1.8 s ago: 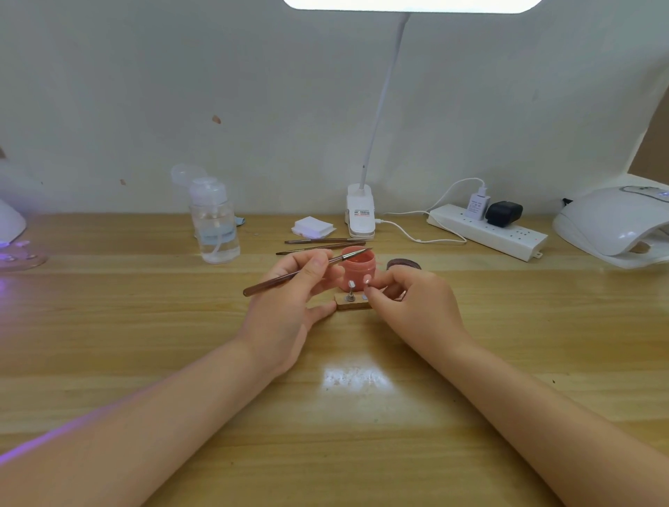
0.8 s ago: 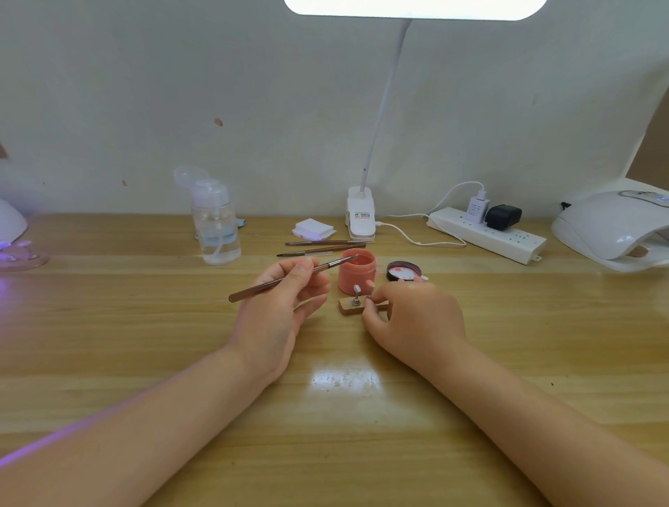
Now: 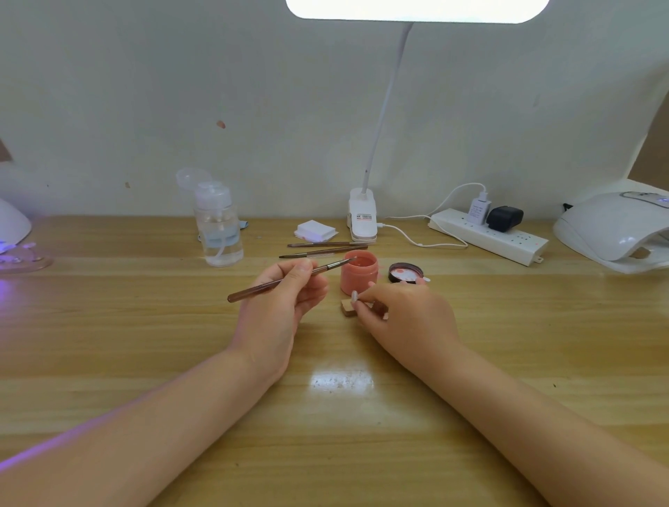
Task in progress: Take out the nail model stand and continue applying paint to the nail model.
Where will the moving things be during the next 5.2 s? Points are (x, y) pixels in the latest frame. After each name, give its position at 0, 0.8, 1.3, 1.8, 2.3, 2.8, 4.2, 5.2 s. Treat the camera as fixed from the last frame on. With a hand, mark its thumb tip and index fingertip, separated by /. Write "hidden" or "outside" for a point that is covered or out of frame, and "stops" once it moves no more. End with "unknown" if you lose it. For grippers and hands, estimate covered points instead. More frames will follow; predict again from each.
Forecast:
brown-handled nail brush: (293, 278) (313, 309) (304, 313) (297, 277) (352, 211) (325, 216) (312, 307) (312, 306)
metal nail holder with nail tip: (356, 299) (374, 273) (374, 272) (375, 271) (371, 277) stops
left hand: (306, 263)/(317, 266) (343, 291)/(351, 286) (331, 291)/(344, 294) (324, 258)/(335, 265) (353, 220)/(344, 232) (336, 220)/(341, 226) (329, 293)/(349, 277) (331, 288)/(346, 281)
right hand: (357, 293)/(358, 300) (370, 279)/(372, 273) (368, 278)/(371, 274) (372, 277)/(372, 272) (368, 283)/(368, 283) (364, 283)/(366, 280) (371, 280)/(370, 274) (369, 280)/(367, 276)

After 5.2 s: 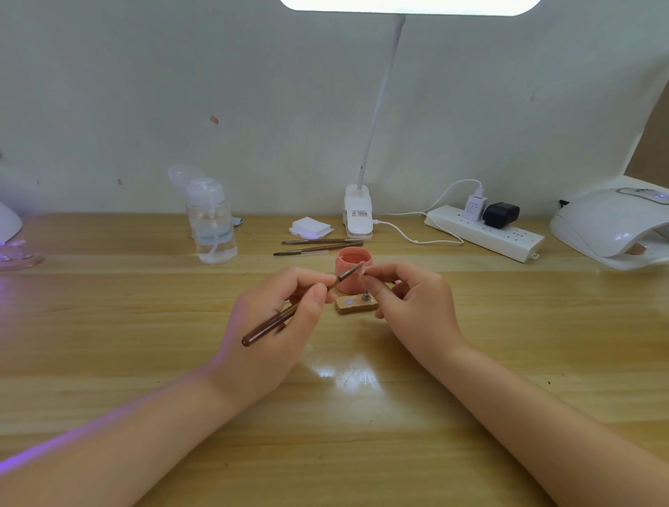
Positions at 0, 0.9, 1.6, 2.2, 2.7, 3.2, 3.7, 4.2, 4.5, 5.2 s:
brown-handled nail brush: (303, 303) (299, 309) (312, 307) (308, 308) (305, 312) (299, 310) (305, 305) (292, 299) (287, 254) (346, 221)
left hand: (322, 285)/(338, 278) (318, 290)/(339, 282) (329, 299)/(354, 266) (327, 301)/(345, 281) (324, 305)/(343, 294) (321, 296)/(338, 291) (324, 294)/(343, 283) (311, 284)/(328, 276) (304, 245)/(315, 240) (347, 232)/(344, 245)

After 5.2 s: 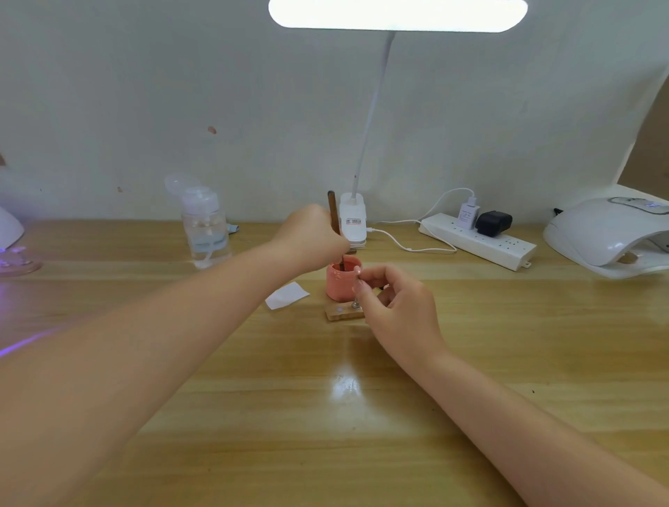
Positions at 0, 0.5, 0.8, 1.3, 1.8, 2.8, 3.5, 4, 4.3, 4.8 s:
brown-handled nail brush: (337, 230) (281, 233) (267, 240) (267, 245) (264, 249) (256, 248) (295, 316) (292, 324) (299, 318) (289, 324)
left hand: (337, 240)/(335, 254) (290, 230)/(297, 239) (274, 236)/(280, 245) (273, 241)/(281, 248) (271, 246)/(277, 250) (270, 244)/(275, 246) (317, 306)/(330, 289) (319, 310)/(331, 305) (319, 308)/(336, 295) (313, 310)/(328, 302)

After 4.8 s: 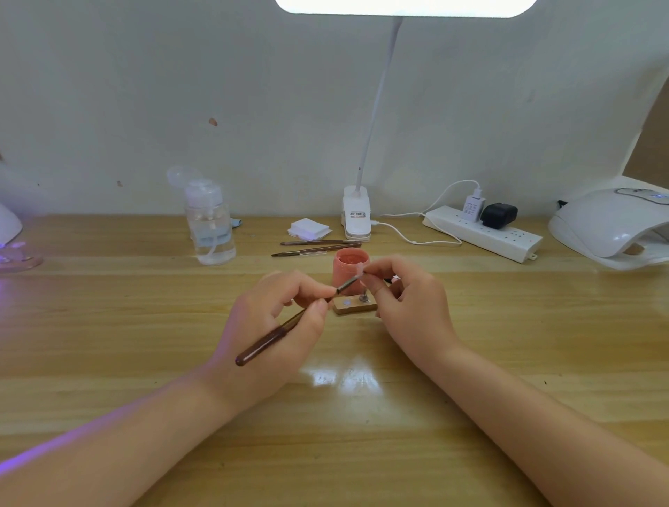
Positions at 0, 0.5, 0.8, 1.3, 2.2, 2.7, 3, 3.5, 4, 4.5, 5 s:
brown-handled nail brush: (300, 317) (306, 310) (287, 280) (338, 215) (275, 237) (295, 279) (309, 310) (314, 309) (312, 321) (306, 312) (276, 295)
left hand: (325, 302)/(339, 294) (330, 298)/(346, 290) (312, 268)/(323, 270) (335, 224)/(330, 227) (284, 235)/(288, 239) (332, 265)/(340, 259) (334, 292)/(351, 273) (336, 295)/(358, 278) (337, 303)/(356, 296) (329, 294)/(348, 286) (296, 274)/(307, 266)
right hand: (363, 276)/(359, 273) (363, 276)/(359, 273) (362, 274)/(360, 272) (362, 278)/(361, 274) (362, 277)/(361, 274) (363, 275)/(363, 270) (364, 272)/(363, 270) (365, 273)/(362, 271) (368, 274)/(364, 271) (363, 272)/(363, 271) (352, 282)/(351, 285)

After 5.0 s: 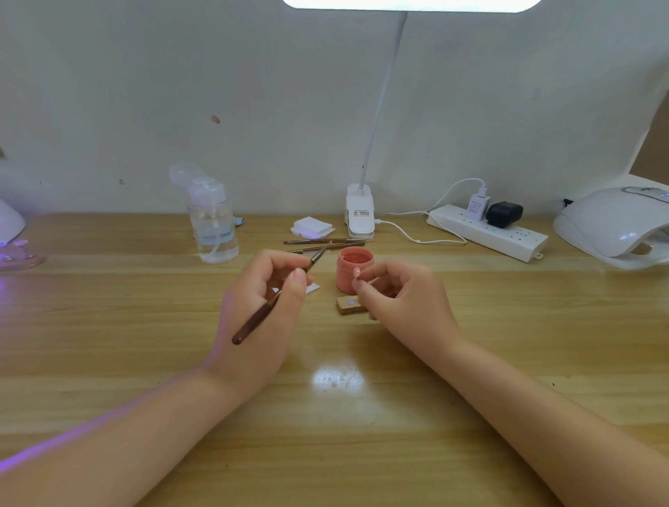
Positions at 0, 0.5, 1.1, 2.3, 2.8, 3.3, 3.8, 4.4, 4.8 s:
brown-handled nail brush: (280, 295) (282, 289) (286, 293) (286, 294) (287, 294) (292, 290) (324, 202) (331, 212) (286, 233)
wooden nail stand base: (352, 305) (352, 305) (381, 301) (369, 305) (359, 305) stops
metal nail holder with nail tip: (358, 275) (352, 291) (342, 294) stops
metal nail holder with nail tip: hidden hidden (392, 291) (392, 291) (392, 291) (379, 291) (365, 277) stops
left hand: (301, 273)/(312, 265) (297, 269)/(307, 261) (303, 274)/(314, 266) (302, 276)/(314, 267) (304, 277)/(315, 267) (312, 276)/(324, 265) (332, 209)/(328, 221) (345, 223)/(342, 232) (300, 237)/(301, 239)
right hand: (356, 281)/(356, 285) (344, 299)/(352, 306) (410, 301)/(412, 282) (397, 304)/(404, 284) (380, 295)/(405, 306) (375, 282)/(382, 298) (361, 282)/(362, 290) stops

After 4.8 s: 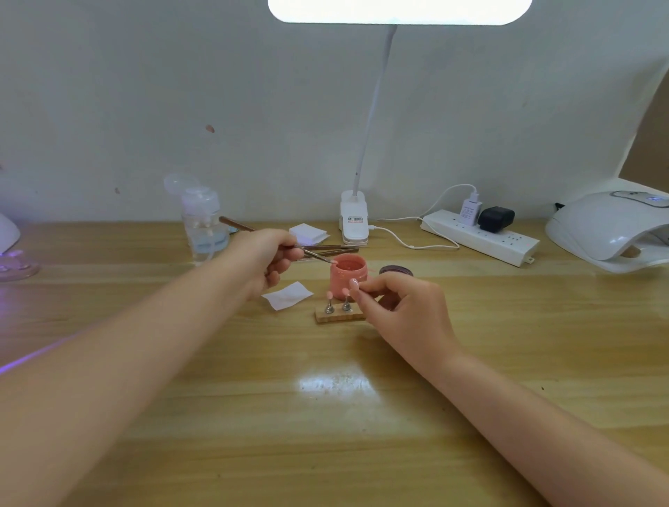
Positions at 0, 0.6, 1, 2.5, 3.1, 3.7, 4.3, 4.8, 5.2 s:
brown-handled nail brush: (279, 241) (276, 285) (305, 321) (297, 332) (291, 315) (289, 325) (302, 316) (296, 331) (303, 319)
left hand: (293, 245)/(295, 246) (303, 270)/(316, 259) (332, 304)/(349, 281) (324, 313)/(342, 305) (318, 300)/(334, 291) (316, 306)/(335, 295) (329, 304)/(347, 290) (326, 316)/(339, 315) (331, 304)/(347, 296)
right hand: (355, 290)/(356, 293) (357, 286)/(356, 287) (359, 285)/(360, 282) stops

